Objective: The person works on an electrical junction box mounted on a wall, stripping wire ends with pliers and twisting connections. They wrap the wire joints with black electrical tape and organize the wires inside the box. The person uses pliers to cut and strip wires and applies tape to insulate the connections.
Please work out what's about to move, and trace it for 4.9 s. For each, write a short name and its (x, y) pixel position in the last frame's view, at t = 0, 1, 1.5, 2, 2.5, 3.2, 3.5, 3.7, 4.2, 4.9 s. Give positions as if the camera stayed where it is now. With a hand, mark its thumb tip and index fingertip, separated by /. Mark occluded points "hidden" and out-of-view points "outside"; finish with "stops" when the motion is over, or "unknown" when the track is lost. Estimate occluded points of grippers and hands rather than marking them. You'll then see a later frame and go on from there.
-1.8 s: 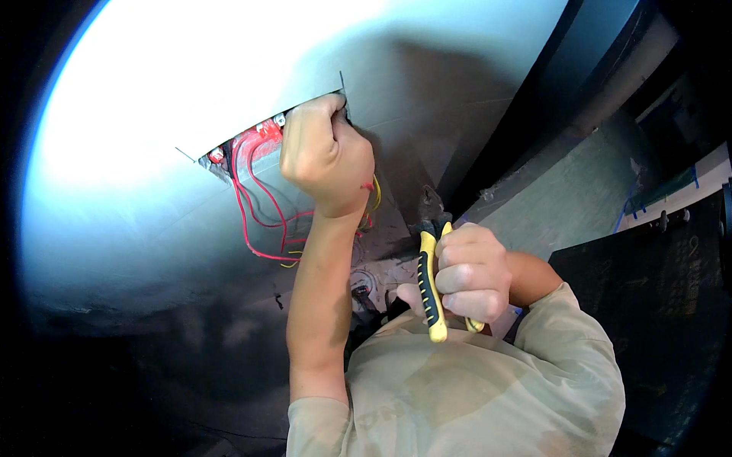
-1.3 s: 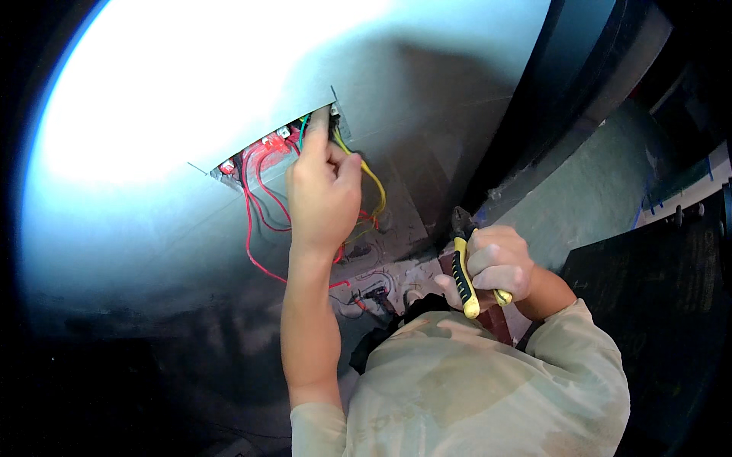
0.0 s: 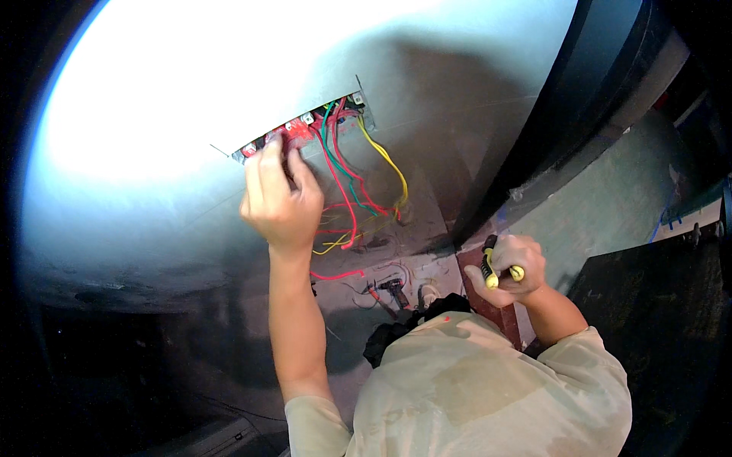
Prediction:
yellow and black pliers: (495, 260) (491, 268) (488, 271) (487, 270) (488, 271) (490, 272) (485, 274) (484, 279) (491, 284) (473, 286)
left hand: (289, 147)/(283, 140) (370, 151)/(362, 135) (346, 158)/(361, 122) (256, 178)/(248, 153) (259, 158)/(255, 148) (258, 161)/(259, 160) (263, 164)/(261, 161) (281, 139)/(278, 137) (315, 131)/(314, 131) (283, 255)/(299, 209)
right hand: (466, 276)/(495, 270) (465, 273)/(490, 270) (462, 274)/(489, 271) (463, 275)/(487, 272) (463, 275)/(488, 272) (464, 274)/(487, 271) (458, 279)/(481, 273) (459, 282)/(478, 278) (465, 284)/(486, 281) (455, 294)/(466, 280)

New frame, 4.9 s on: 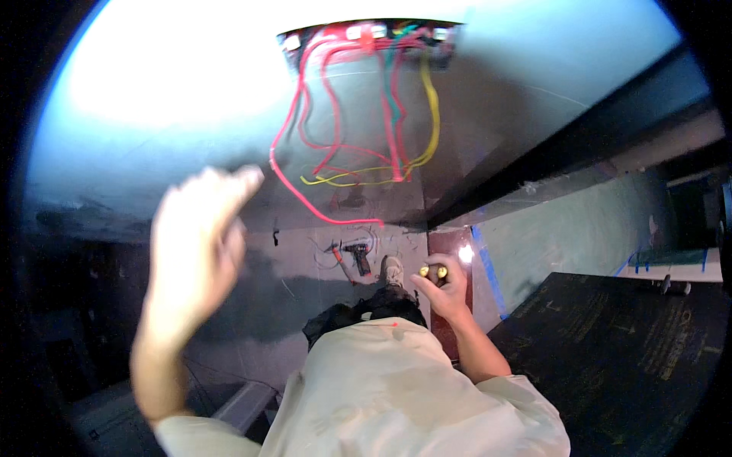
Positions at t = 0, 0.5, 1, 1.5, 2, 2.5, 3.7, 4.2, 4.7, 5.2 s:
yellow and black pliers: (433, 272) (349, 304) (400, 290) (428, 318) (420, 323) hidden hidden hidden hidden hidden
black electrical tape roll: hidden hidden hidden hidden hidden hidden (410, 246) (471, 189) (411, 110) (380, 93)
pair of yellow wires: (435, 128) (435, 128) (435, 128) (435, 128) (435, 128) (435, 128) (435, 128) (435, 128) (323, 105) (337, 105)
left hand: (232, 222)/(250, 175) (358, 302)/(358, 301) (397, 297)/(397, 283) (339, 323)/(333, 305) (303, 362)/(302, 354) (295, 349)/(291, 349) (390, 270)/(395, 246) (438, 235)/(440, 221) (337, 110)/(340, 90) (337, 112)/(333, 89)
right hand: (414, 277)/(427, 265) (410, 327)/(399, 304) (433, 304)/(449, 278) (436, 318)/(439, 325) (421, 326)/(424, 335) (417, 301)/(427, 301) (421, 286)/(422, 265) (466, 224)/(474, 197) (407, 132)/(411, 89) (388, 116)/(385, 75)

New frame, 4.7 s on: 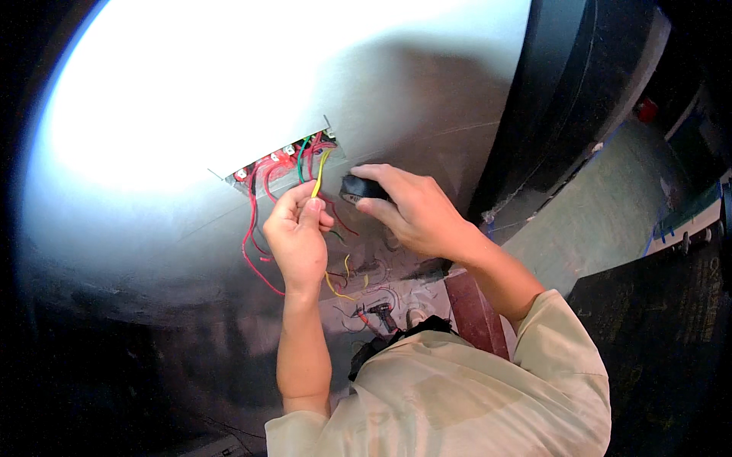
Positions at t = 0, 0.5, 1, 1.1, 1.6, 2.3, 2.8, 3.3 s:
black electrical tape roll: (364, 190) (341, 182) (350, 195) (350, 196) (334, 175) (339, 183) (341, 194) (352, 184)
pair of yellow wires: (317, 189) (324, 187) (315, 196) (314, 195) (325, 183) stops
left hand: (318, 199)/(317, 183) (317, 200)/(313, 183) (325, 209)/(310, 176) (324, 207)/(311, 176) (313, 195)/(315, 185) (313, 198)/(315, 186) (313, 194)/(320, 172) (326, 181)/(328, 170)
right hand: (365, 206)/(361, 174) (350, 197)/(340, 169) (364, 220)/(354, 198) (360, 219)/(358, 202) (340, 192)/(336, 164) (339, 185)/(331, 171) stops

